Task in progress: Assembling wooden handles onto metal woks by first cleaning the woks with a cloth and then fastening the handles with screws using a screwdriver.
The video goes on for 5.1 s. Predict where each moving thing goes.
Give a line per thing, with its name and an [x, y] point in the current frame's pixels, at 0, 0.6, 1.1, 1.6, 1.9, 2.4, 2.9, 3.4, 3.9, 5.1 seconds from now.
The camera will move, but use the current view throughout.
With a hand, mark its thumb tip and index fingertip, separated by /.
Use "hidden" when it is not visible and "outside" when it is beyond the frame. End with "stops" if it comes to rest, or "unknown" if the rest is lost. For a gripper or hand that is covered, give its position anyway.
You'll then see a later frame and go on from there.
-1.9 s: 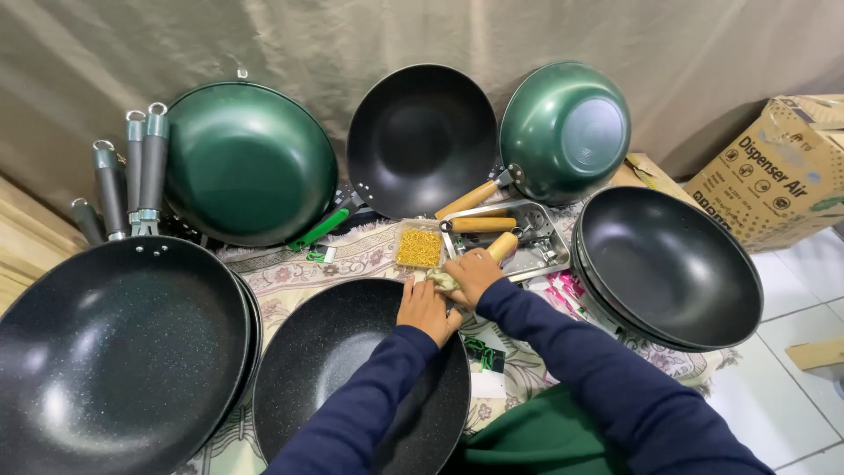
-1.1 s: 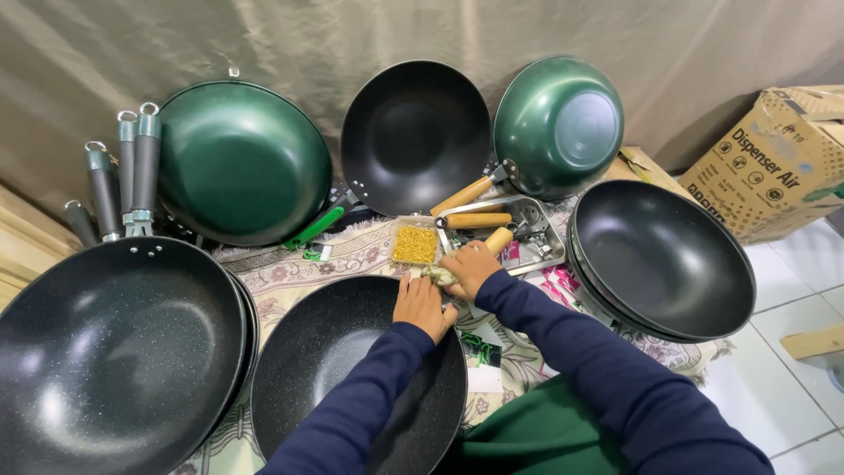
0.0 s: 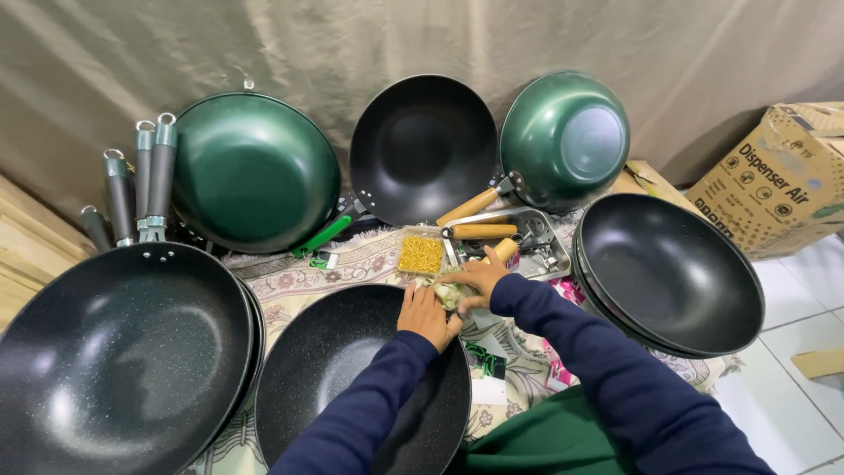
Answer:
green wok with black interior and wooden handle: [360, 380] [365, 385] [385, 349] [387, 352] [388, 351] [388, 352] [383, 354] [384, 353] [385, 355] [379, 349]
pale green cleaning cloth: [450, 290] [450, 290] [473, 275] [468, 276] [455, 272] [443, 275] [426, 346] [412, 365] [432, 346] [432, 347]
left hand: [457, 319]/[438, 298] [456, 316]/[426, 275] [356, 303]/[333, 265] [345, 297]/[336, 265] [344, 297]/[335, 266] [345, 297]/[333, 266] [342, 299]/[329, 268] [343, 299]/[329, 267] [344, 301]/[329, 269] [431, 363]/[446, 342]
right hand: [460, 315]/[440, 279] [467, 309]/[451, 282] [474, 294]/[464, 263] [478, 283]/[467, 269] [462, 281]/[457, 261] [446, 328]/[418, 296] [429, 347]/[415, 348] [435, 402]/[414, 375] [441, 342]/[425, 325] [487, 276]/[465, 270]

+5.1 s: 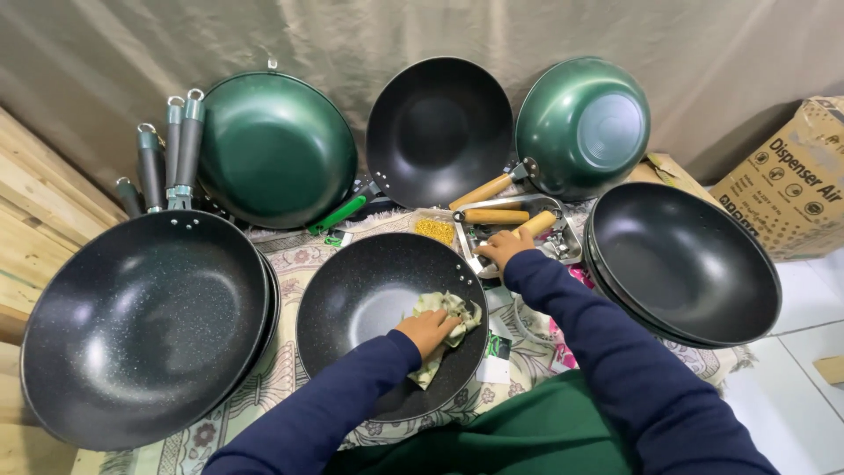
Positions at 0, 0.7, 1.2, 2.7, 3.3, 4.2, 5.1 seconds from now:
pale green cleaning cloth: [443, 325] [365, 311] [426, 360] [436, 275] [446, 262] [424, 261] [405, 255]
left hand: [441, 340]/[457, 321] [359, 295]/[354, 288] [404, 380]/[429, 356] [430, 295]/[439, 269] [439, 276]/[459, 261] [443, 294]/[435, 253] [409, 282]/[411, 252]

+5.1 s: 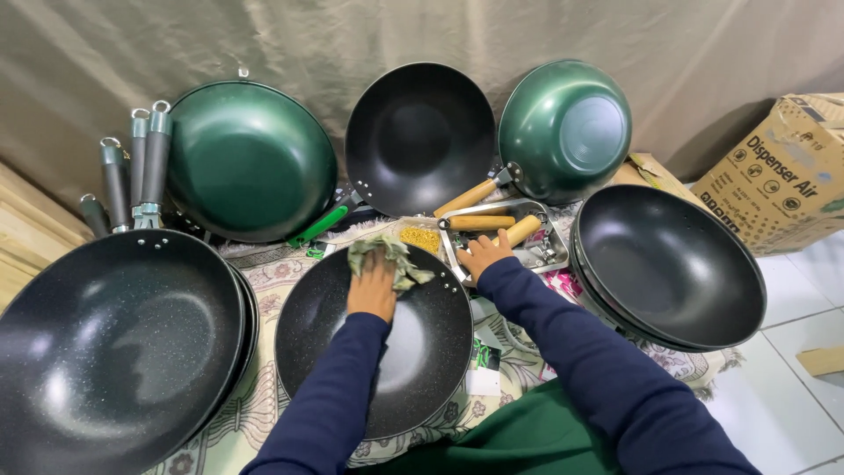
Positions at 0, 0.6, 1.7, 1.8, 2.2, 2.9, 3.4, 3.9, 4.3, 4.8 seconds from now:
pale green cleaning cloth: [385, 263] [320, 302] [387, 286] [388, 285] [419, 297] [411, 288] [398, 280] [423, 299] [420, 312] [413, 303]
left hand: [391, 290]/[391, 259] [317, 325]/[322, 301] [423, 320]/[400, 281] [424, 319]/[401, 282] [437, 333]/[427, 299] [431, 323]/[420, 289] [425, 314]/[410, 280] [423, 330]/[431, 304] [421, 320]/[411, 310] [430, 291]/[427, 290]
right hand: [479, 266]/[465, 257] [473, 270]/[464, 257] [468, 279]/[466, 261] [468, 279]/[466, 260] [470, 278]/[467, 260] [472, 274]/[469, 260] [470, 277]/[466, 261] [470, 274]/[465, 259] [472, 275]/[465, 254] [396, 357]/[389, 285]

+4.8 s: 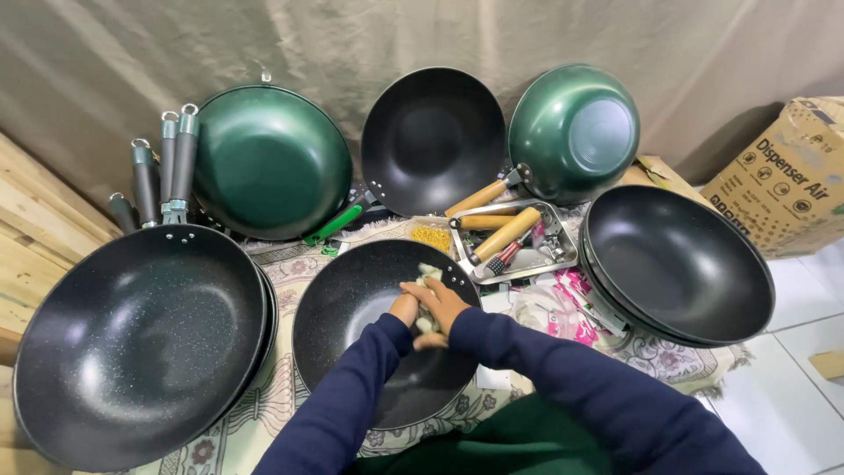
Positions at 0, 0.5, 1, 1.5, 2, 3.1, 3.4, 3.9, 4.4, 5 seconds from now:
green wok with black interior and wooden handle: [386, 332] [391, 328] [391, 328] [389, 330] [392, 327] [389, 327] [392, 327] [383, 319] [390, 324] [396, 371]
pale green cleaning cloth: [427, 298] [465, 270] [494, 251] [485, 254] [495, 249] [492, 245] [494, 246] [489, 231] [475, 193] [396, 215]
left hand: [444, 286]/[440, 286] [496, 373]/[472, 324] [477, 371]/[472, 323] [474, 373]/[473, 323] [475, 373]/[475, 323] [475, 372]/[474, 321] [476, 373]/[476, 323] [463, 373]/[468, 317] [426, 381]/[449, 334] [407, 286]/[405, 279]
right hand: [411, 349]/[405, 281] [478, 257]/[464, 246] [492, 227]/[504, 223] [468, 241]/[490, 235] [474, 237]/[499, 231] [520, 288]/[547, 280] [476, 220]/[506, 220] [484, 207]/[512, 209] [465, 178]/[500, 163] [353, 217]/[408, 174]

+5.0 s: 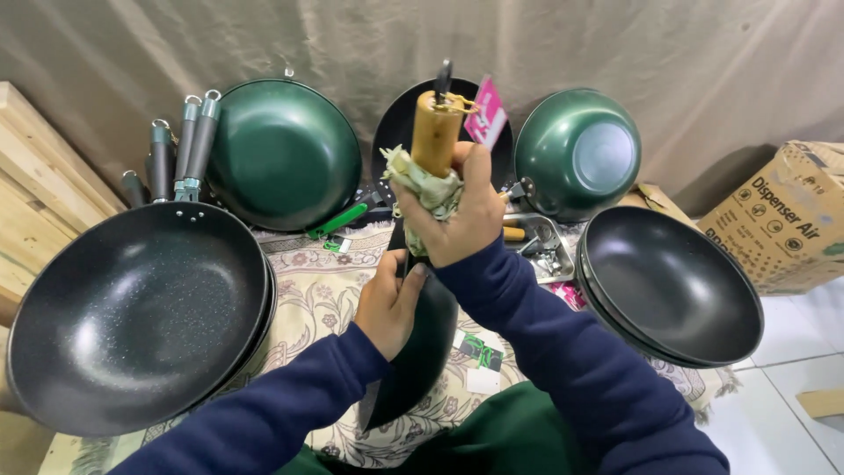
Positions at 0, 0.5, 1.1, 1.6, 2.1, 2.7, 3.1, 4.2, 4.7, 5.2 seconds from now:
green wok with black interior and wooden handle: [410, 330] [389, 320] [379, 299] [376, 298] [370, 315] [369, 315] [374, 302] [374, 300] [377, 261] [369, 296]
pale green cleaning cloth: [422, 189] [420, 192] [419, 201] [425, 203] [394, 253] [403, 248] [427, 225] [438, 222] [361, 327] [447, 233]
left hand: [419, 266]/[416, 262] [382, 248]/[389, 252] [379, 249]/[379, 205] [370, 250]/[375, 206] [364, 249]/[369, 212] [358, 238]/[363, 203] [353, 238]/[360, 206] [361, 243]/[369, 211] [348, 241]/[354, 205] [343, 234]/[351, 205]
right hand: [383, 187]/[437, 152] [402, 184]/[405, 154] [414, 214]/[411, 214] [429, 215]/[425, 220] [397, 272]/[383, 233] [387, 288]/[396, 256] [415, 243]/[421, 236] [426, 236]/[432, 238] [379, 371]/[344, 364] [450, 239]/[430, 234]

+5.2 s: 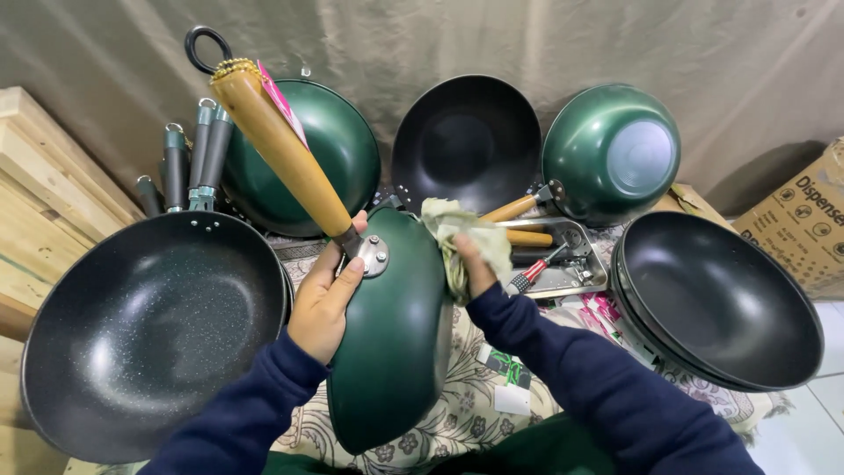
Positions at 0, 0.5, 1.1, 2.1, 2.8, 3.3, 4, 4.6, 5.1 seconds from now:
green wok with black interior and wooden handle: [388, 330] [399, 343] [389, 336] [381, 328] [401, 335] [394, 330] [416, 336] [413, 311] [411, 280]
pale green cleaning cloth: [466, 241] [459, 223] [434, 261] [438, 277] [455, 233] [463, 306] hidden hidden hidden
left hand: [359, 261]/[367, 226] [390, 288]/[406, 250] [358, 267]/[361, 229] [329, 262]/[318, 223] [372, 278]/[371, 238] [351, 270]/[346, 235] [396, 292]/[383, 245] [318, 262]/[327, 247] [293, 240]/[291, 227]
right hand: [470, 249]/[447, 242] [435, 240]/[439, 231] [422, 297]/[442, 260] [424, 296]/[418, 301] [445, 244]/[444, 244] [445, 301]/[459, 288] [406, 346]/[407, 242] [478, 312]/[435, 241] [514, 262]/[511, 237]

